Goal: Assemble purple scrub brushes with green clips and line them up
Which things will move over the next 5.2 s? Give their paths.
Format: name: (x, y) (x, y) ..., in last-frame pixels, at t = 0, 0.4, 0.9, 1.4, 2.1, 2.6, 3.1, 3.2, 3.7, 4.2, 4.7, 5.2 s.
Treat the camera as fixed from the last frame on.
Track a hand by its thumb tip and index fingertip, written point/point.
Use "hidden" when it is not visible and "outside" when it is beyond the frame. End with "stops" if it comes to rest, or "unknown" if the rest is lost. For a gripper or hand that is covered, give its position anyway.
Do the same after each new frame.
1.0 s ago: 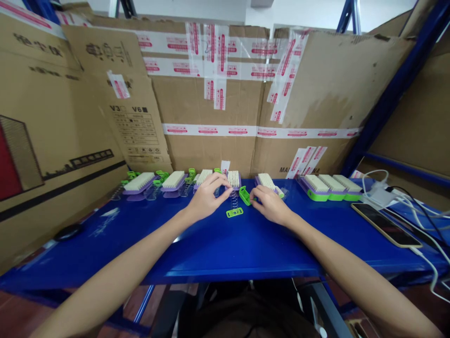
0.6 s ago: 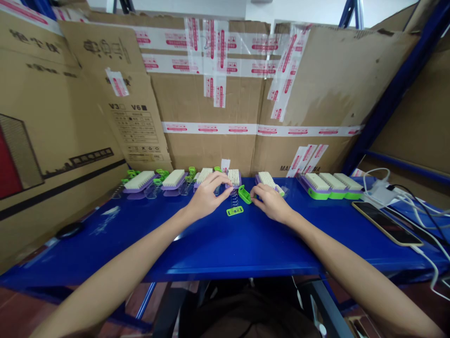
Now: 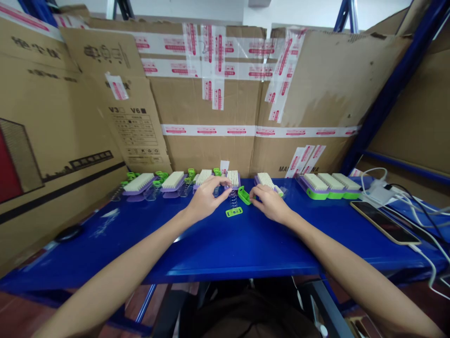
green plastic clip: (244, 195) (245, 195) (244, 196) (242, 196) (252, 202) (250, 198) (249, 194) (248, 194) (245, 195) (244, 195) (244, 195) (250, 181)
right hand: (252, 198)/(252, 200) (252, 198)/(252, 197) (251, 199)/(252, 200) (251, 200)/(247, 196) (250, 203)/(242, 200) (253, 197)/(247, 198) (252, 197)/(244, 198) (252, 197)/(245, 199) (251, 197)/(245, 200) (252, 206)/(244, 198) (253, 209)/(240, 196) (252, 205)/(245, 199)

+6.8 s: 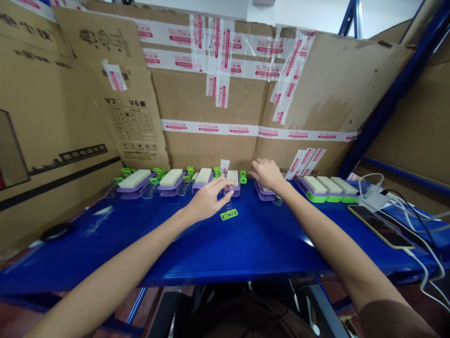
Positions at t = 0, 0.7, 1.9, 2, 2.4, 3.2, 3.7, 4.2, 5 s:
flat green slotted plate: (229, 214) (229, 214) (229, 214) (229, 214) (229, 214) (238, 154) (247, 164) (237, 169) (237, 166)
metal coil spring: (229, 200) (230, 200) (229, 200) (230, 200) (229, 200) (228, 185) (235, 190) hidden hidden
clear plastic cap: (278, 201) (282, 200) hidden hidden hidden hidden hidden (244, 190) (244, 190)
left hand: (232, 192)/(237, 187) (232, 191)/(234, 188) (232, 192)/(236, 187) (232, 192)/(236, 187) (231, 188)/(230, 187) (228, 182)/(218, 183) (236, 199)/(234, 198) (236, 200)/(239, 187) (235, 200)/(238, 185)
right hand: (251, 173)/(254, 169) (277, 201)/(284, 190) (244, 193)/(245, 183) (243, 194)/(245, 184) (241, 190)/(245, 183) (236, 193)/(234, 183) (235, 190)/(237, 188) (252, 178)/(251, 173) (251, 180)/(250, 177)

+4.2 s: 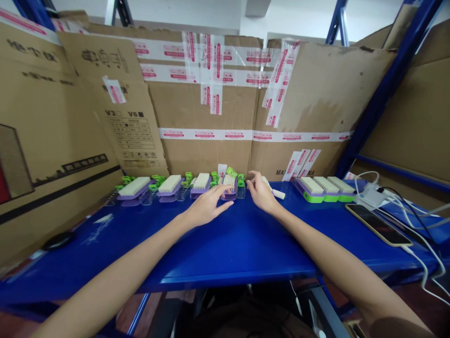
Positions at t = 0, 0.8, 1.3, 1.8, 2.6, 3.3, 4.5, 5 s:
flat green slotted plate: (231, 172) (232, 169) (241, 174) stops
left hand: (232, 202)/(234, 190) (232, 202)/(234, 188) (231, 200)/(234, 188) (231, 200)/(233, 190) (232, 205)/(234, 204) stops
right hand: (248, 180)/(247, 175) (247, 182)/(246, 179) (244, 186)/(246, 183) (244, 189)/(244, 187) (246, 186)/(245, 187) (248, 186)/(245, 186) (246, 186)/(241, 185) (252, 183)/(247, 182)

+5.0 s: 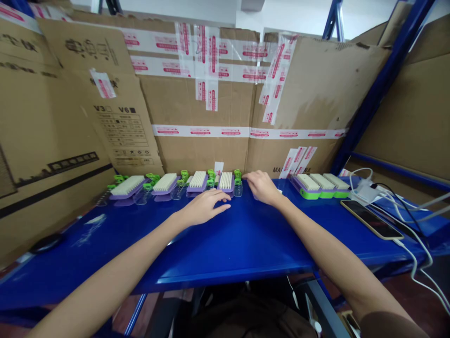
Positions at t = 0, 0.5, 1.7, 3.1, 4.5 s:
purple scrub brush with green base: (307, 186) (307, 186) (307, 186) (307, 186) (274, 189)
right hand: (249, 181)/(244, 179) (274, 187)/(274, 185) (248, 181)/(243, 179) (249, 186)/(246, 185) (266, 179)/(271, 177)

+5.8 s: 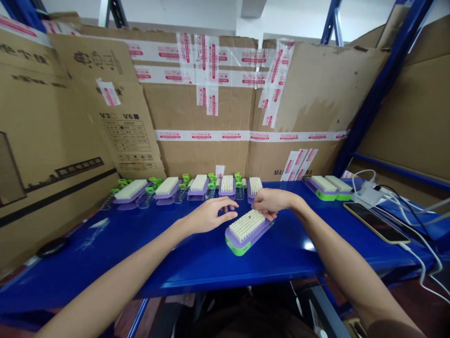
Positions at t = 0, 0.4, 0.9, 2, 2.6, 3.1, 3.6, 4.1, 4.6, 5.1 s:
purple scrub brush with green base: (248, 231) (238, 215) (237, 216) (236, 218) (225, 202) (227, 203) (229, 210) (228, 207) (227, 205) (228, 209)
clear plastic cap: hidden (258, 211) (257, 215) (254, 224) (244, 191) (239, 204) (243, 211) stops
left hand: (237, 213)/(239, 208) (236, 220)/(240, 202) (225, 214)/(237, 204) (237, 230)/(234, 209) (230, 201)/(229, 194) (234, 220)/(231, 188) (233, 226)/(228, 203) (236, 221)/(231, 202) (233, 218)/(229, 200) (234, 223)/(228, 203)
right hand: (254, 212)/(264, 215) (240, 197)/(249, 204) (246, 190)/(252, 197) (237, 203)/(241, 209) (236, 190)/(236, 189) (229, 208)/(229, 196) (233, 227)/(233, 203) (235, 218)/(235, 202) (232, 215)/(234, 198) (233, 221)/(234, 202)

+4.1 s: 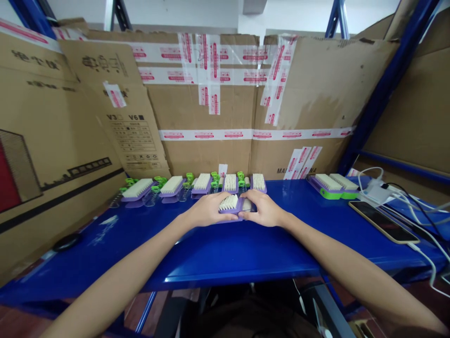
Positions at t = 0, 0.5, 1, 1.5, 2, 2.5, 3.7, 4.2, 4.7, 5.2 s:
clear plastic cap: (247, 206) (246, 205) (245, 208) (251, 191) (249, 205) (251, 210) (251, 208) (251, 209) (254, 215) (254, 215)
left hand: (238, 219)/(234, 201) (236, 216)/(232, 198) (237, 221)/(231, 201) (237, 220)/(231, 201) (237, 223)/(233, 203) (237, 223)/(232, 202) (236, 207)/(228, 190) (236, 200)/(234, 187) (234, 200)/(234, 187) (233, 203)/(234, 184)
right hand: (237, 216)/(238, 200) (235, 213)/(237, 197) (236, 220)/(237, 201) (241, 201)/(243, 184) (239, 215)/(241, 201) (241, 224)/(241, 204) (243, 223)/(242, 198) (240, 220)/(241, 199) (239, 207)/(241, 185) (240, 210)/(239, 184)

